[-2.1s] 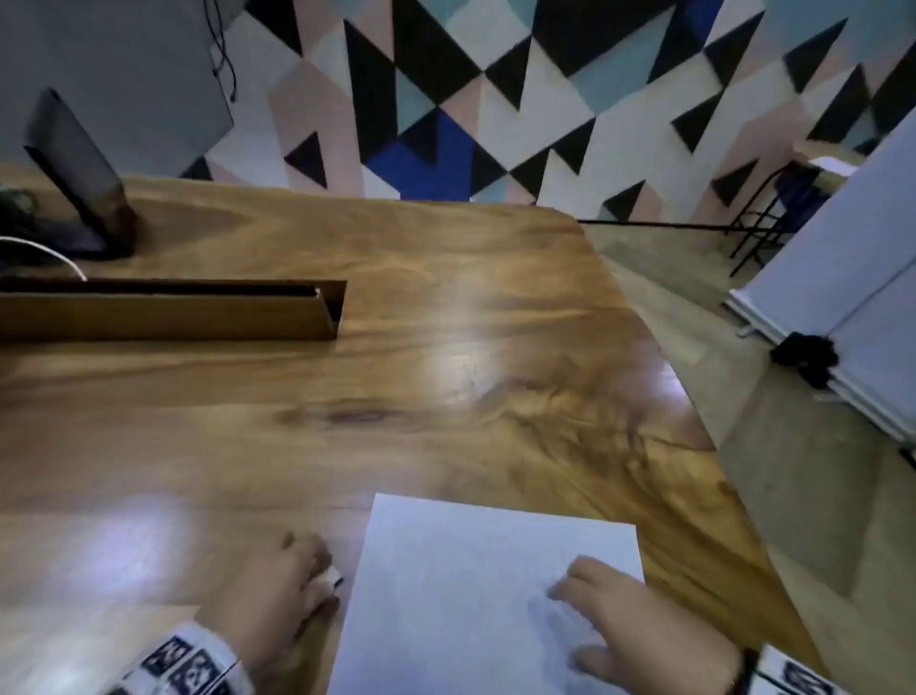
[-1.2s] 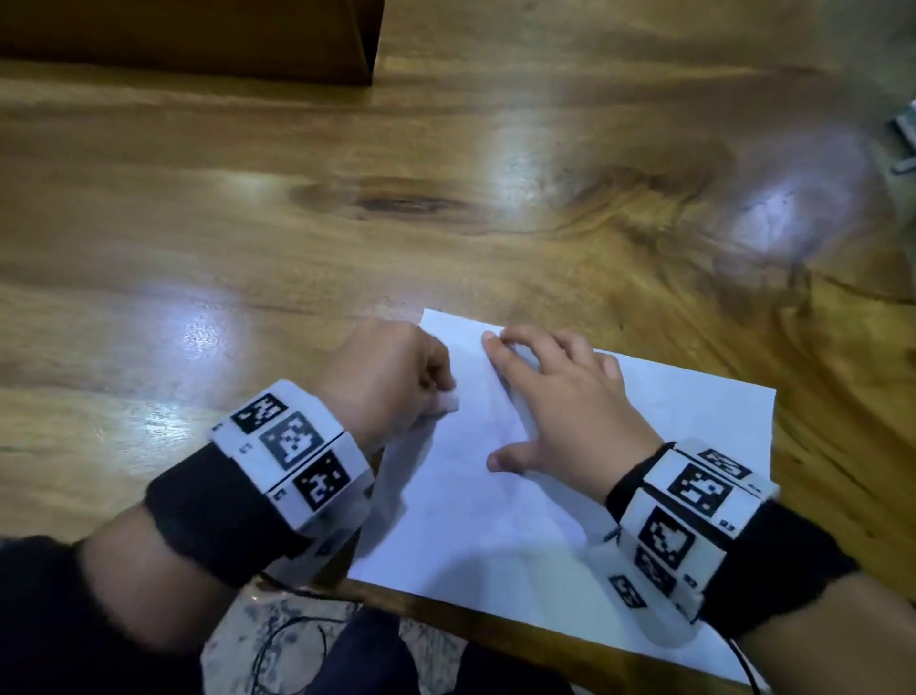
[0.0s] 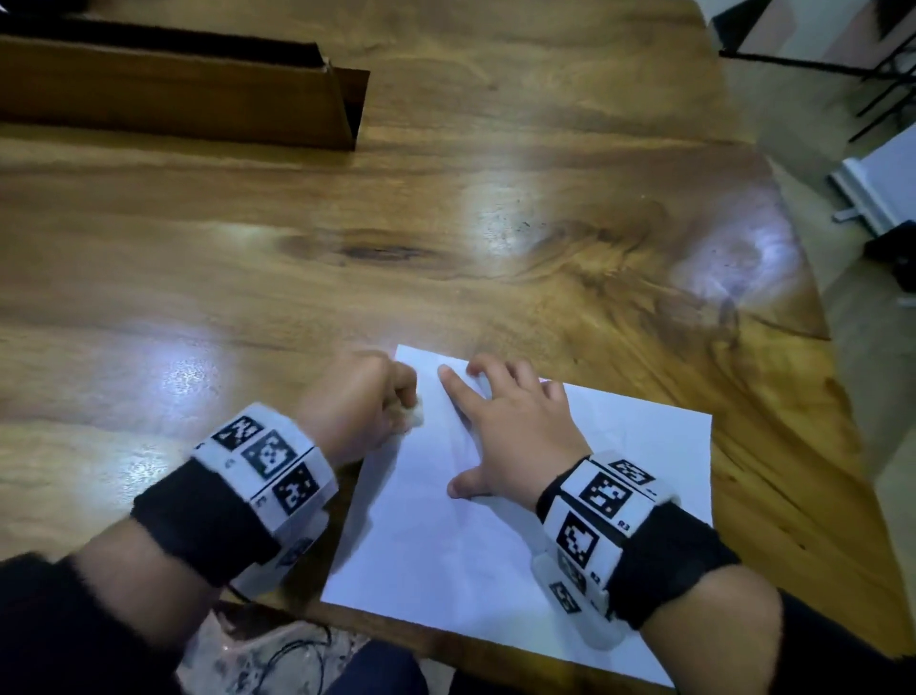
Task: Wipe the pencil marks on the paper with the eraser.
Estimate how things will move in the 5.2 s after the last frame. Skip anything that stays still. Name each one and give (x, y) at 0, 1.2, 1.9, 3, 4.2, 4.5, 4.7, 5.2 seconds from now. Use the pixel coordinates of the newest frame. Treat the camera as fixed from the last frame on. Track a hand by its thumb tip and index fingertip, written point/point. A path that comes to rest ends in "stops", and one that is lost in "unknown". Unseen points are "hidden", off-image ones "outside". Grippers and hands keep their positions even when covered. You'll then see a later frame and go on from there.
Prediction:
small white eraser: (412, 416) (396, 440) (419, 399) (411, 438) (447, 395) (448, 448) (440, 418) (460, 380)
left hand: (419, 411)/(413, 405) (410, 444)/(403, 438) (428, 399)/(424, 391) (418, 437)/(418, 427) (447, 394)/(452, 389) (445, 443)/(452, 437) (436, 420)/(441, 412) (461, 375)/(463, 372)
right hand: (440, 483)/(438, 357) (437, 483)/(437, 356) (443, 495)/(440, 361) (470, 482)/(457, 369) (460, 479)/(450, 360) (466, 478)/(457, 360) (484, 477)/(475, 367) (470, 482)/(474, 366)

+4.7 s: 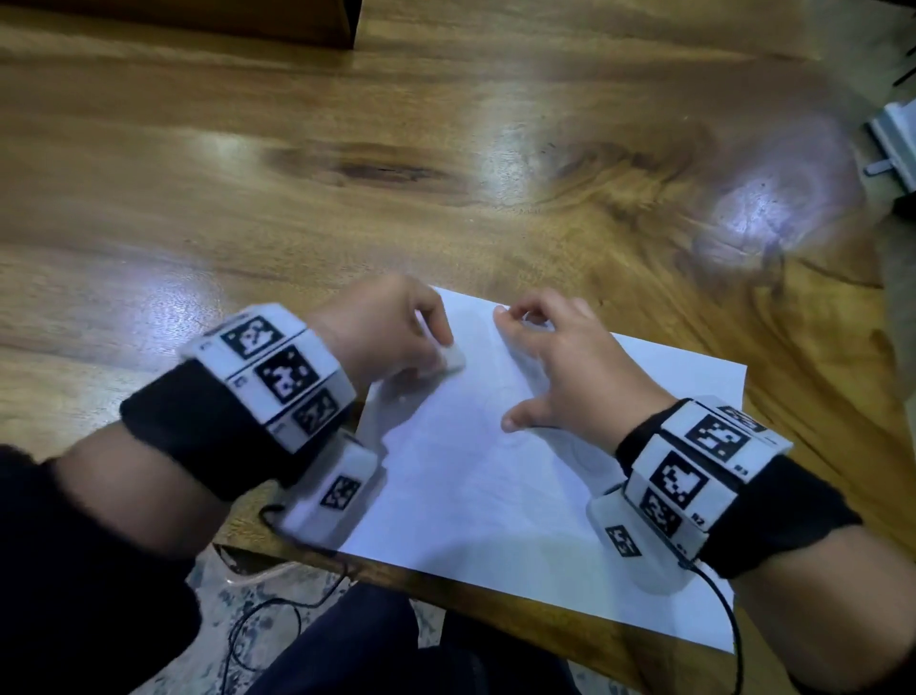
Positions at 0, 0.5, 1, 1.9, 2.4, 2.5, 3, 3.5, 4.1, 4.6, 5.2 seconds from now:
small white eraser: (451, 358) (474, 317) (456, 411) (472, 347) (457, 399) (437, 435) (409, 371) (415, 404) (423, 402) (395, 380) (418, 403)
left hand: (445, 360)/(452, 352) (475, 312)/(477, 308) (467, 403)/(466, 398) (472, 339)/(489, 328) (467, 390)/(474, 388) (440, 423)/(456, 417) (424, 364)/(420, 346) (426, 399)/(424, 392) (433, 403)/(431, 387) (405, 376)/(404, 357) (434, 396)/(423, 392)
right hand: (496, 424)/(489, 305) (481, 428)/(488, 304) (481, 428)/(489, 301) (465, 447)/(490, 302) (466, 446)/(493, 302) (468, 446)/(492, 302) (468, 459)/(447, 317) stops

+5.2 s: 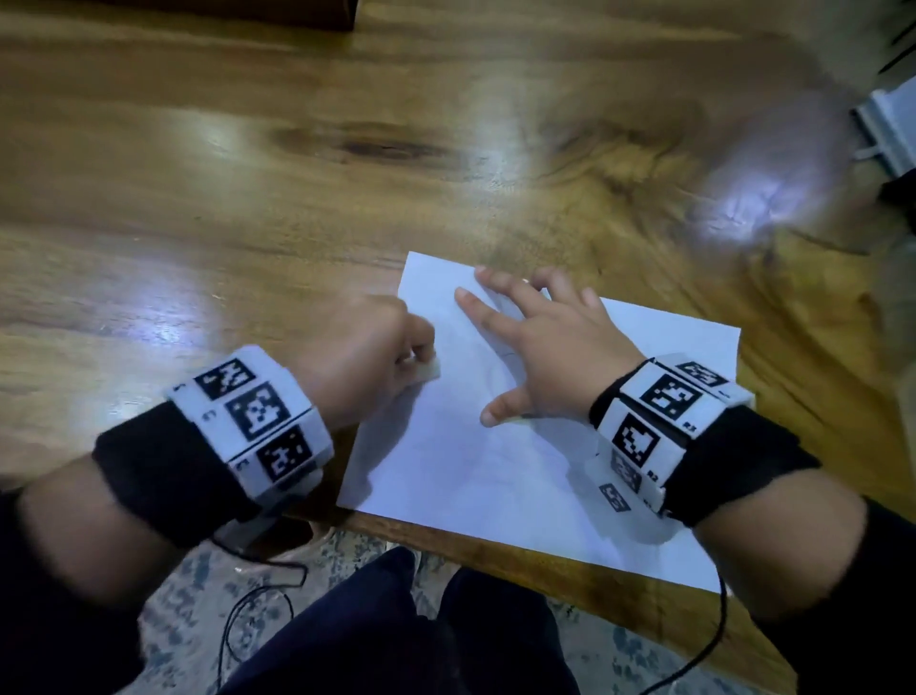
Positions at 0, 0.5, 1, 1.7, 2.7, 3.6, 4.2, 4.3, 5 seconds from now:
small white eraser: (426, 368) (416, 429) (411, 479) (426, 424) (402, 484) (430, 418) (414, 347) (413, 344) (448, 359)
white sheet of paper: (551, 410) (551, 410) (551, 410) (551, 410) (551, 410) (551, 410) (539, 394) stops
left hand: (441, 361)/(431, 357) (427, 425)/(422, 422) (427, 478)/(428, 466) (437, 423)/(432, 413) (415, 483)/(416, 470) (456, 417)/(449, 386) (443, 322)/(435, 336) (434, 330)/(431, 325) (461, 348)/(452, 349)
right hand: (477, 419)/(456, 284) (475, 419)/(453, 287) (474, 418)/(456, 286) (473, 417)/(455, 285) (476, 418)/(455, 285) (474, 420)/(457, 288) (487, 431)/(490, 281) (484, 428)/(487, 278) (485, 429)/(471, 285)

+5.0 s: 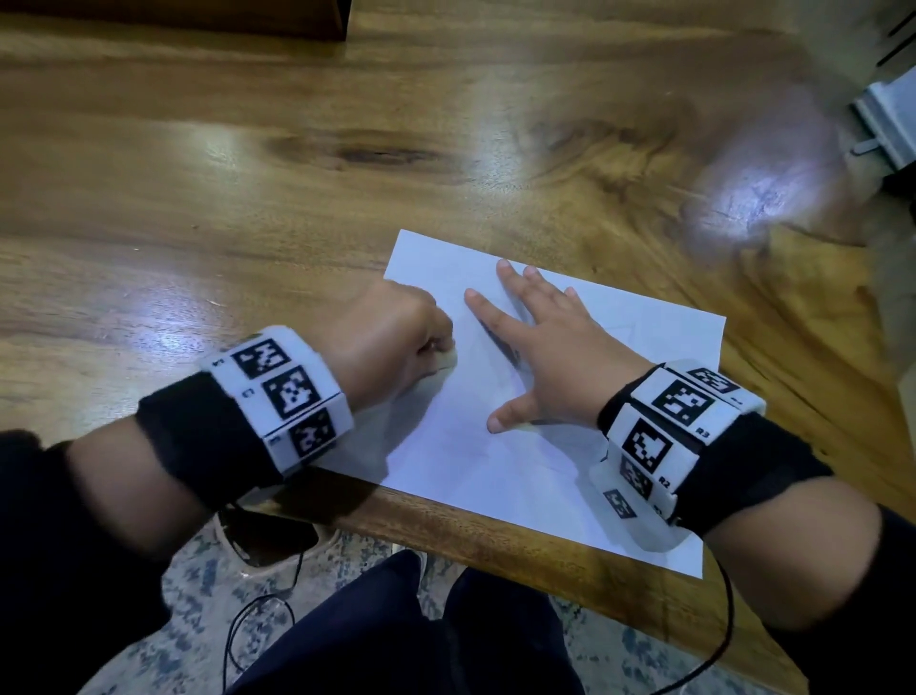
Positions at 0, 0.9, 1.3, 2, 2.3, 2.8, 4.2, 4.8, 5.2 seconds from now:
small white eraser: (444, 358) (441, 406) (423, 361) (448, 452) (463, 413) (468, 469) (468, 270) (470, 263) (467, 285)
left hand: (456, 346)/(447, 348) (451, 408)/(434, 417) (428, 358)/(437, 334) (463, 456)/(445, 461) (469, 409)/(458, 417) (466, 470)/(457, 475) (473, 263)/(475, 250) (468, 255)/(472, 252) (462, 272)/(469, 266)
right hand: (482, 428)/(466, 284) (479, 428)/(465, 285) (489, 454)/(473, 285) (489, 456)/(473, 284) (489, 453)/(473, 284) (488, 452)/(473, 283) (490, 421)/(505, 263) (489, 419)/(503, 264) (491, 412)/(484, 259)

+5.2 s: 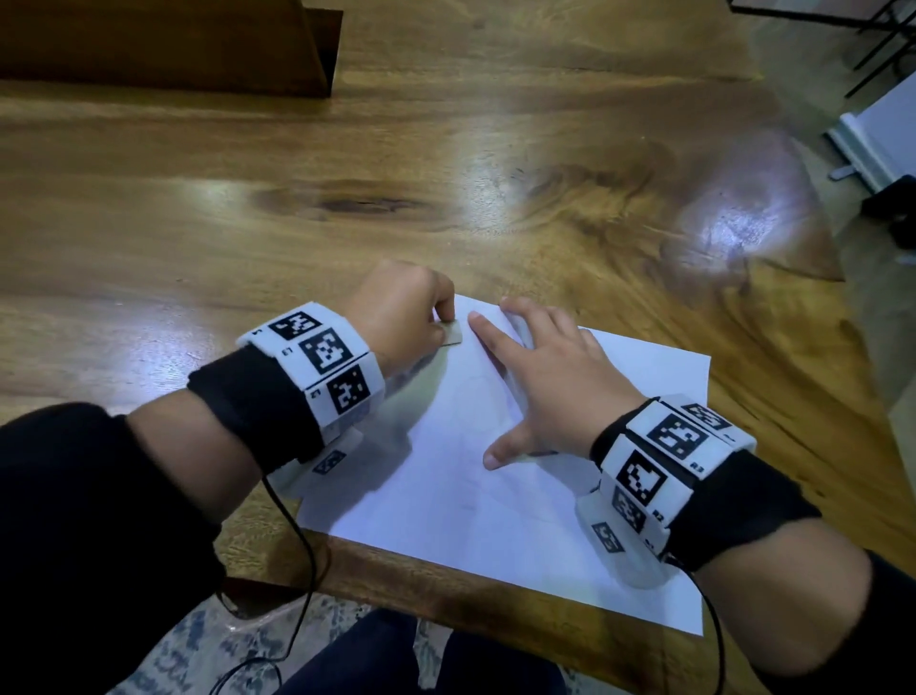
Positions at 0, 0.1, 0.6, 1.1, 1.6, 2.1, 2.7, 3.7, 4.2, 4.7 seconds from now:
small white eraser: (451, 332) (453, 329) (461, 330) (442, 402) (432, 365) (430, 429) (461, 370) (467, 347) (472, 324) (505, 373)
left hand: (445, 320)/(452, 313) (454, 315)/(456, 307) (464, 320)/(463, 318) (440, 385)/(449, 383) (435, 362)/(430, 358) (447, 423)/(431, 423) (456, 364)/(460, 359) (461, 339)/(472, 335) (474, 312)/(471, 311) (497, 350)/(504, 353)
right hand: (478, 462)/(468, 306) (478, 463)/(470, 308) (479, 463)/(473, 307) (478, 463)/(472, 307) (478, 461)/(471, 308) (478, 461)/(472, 307) (478, 463)/(472, 307) (497, 459)/(506, 307) stops

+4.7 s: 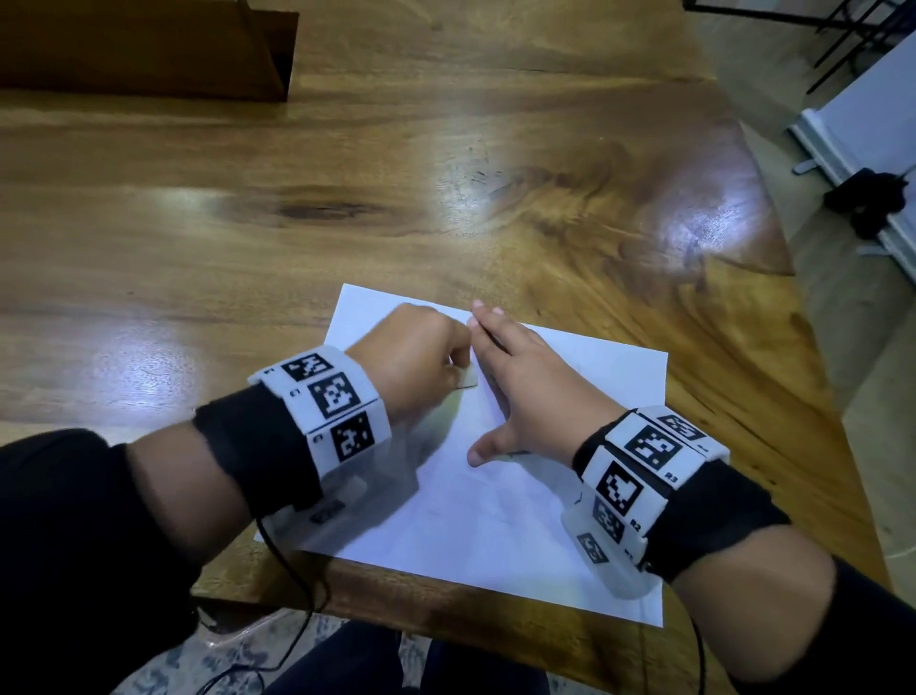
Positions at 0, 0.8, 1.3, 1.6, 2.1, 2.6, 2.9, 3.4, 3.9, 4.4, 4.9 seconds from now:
small white eraser: (467, 377) (455, 338) (450, 395) (444, 356) (426, 416) (446, 355) (439, 408) (454, 384) (453, 442) (458, 435) (469, 371)
left hand: (458, 355)/(466, 357) (451, 327)/(459, 327) (449, 380)/(443, 384) (441, 343)/(443, 344) (436, 409)/(430, 400) (457, 352)/(457, 336) (451, 392)/(450, 385) (462, 372)/(462, 366) (461, 427)/(451, 434) (463, 411)/(471, 411) (462, 359)/(474, 358)
right hand: (460, 462)/(465, 308) (459, 463)/(466, 309) (458, 462)/(465, 308) (459, 461)/(466, 309) (477, 462)/(489, 317) (471, 464)/(484, 317) (469, 462)/(461, 325) (469, 463)/(464, 326) (470, 463)/(462, 327) (470, 462)/(473, 321) (471, 464)/(471, 324)

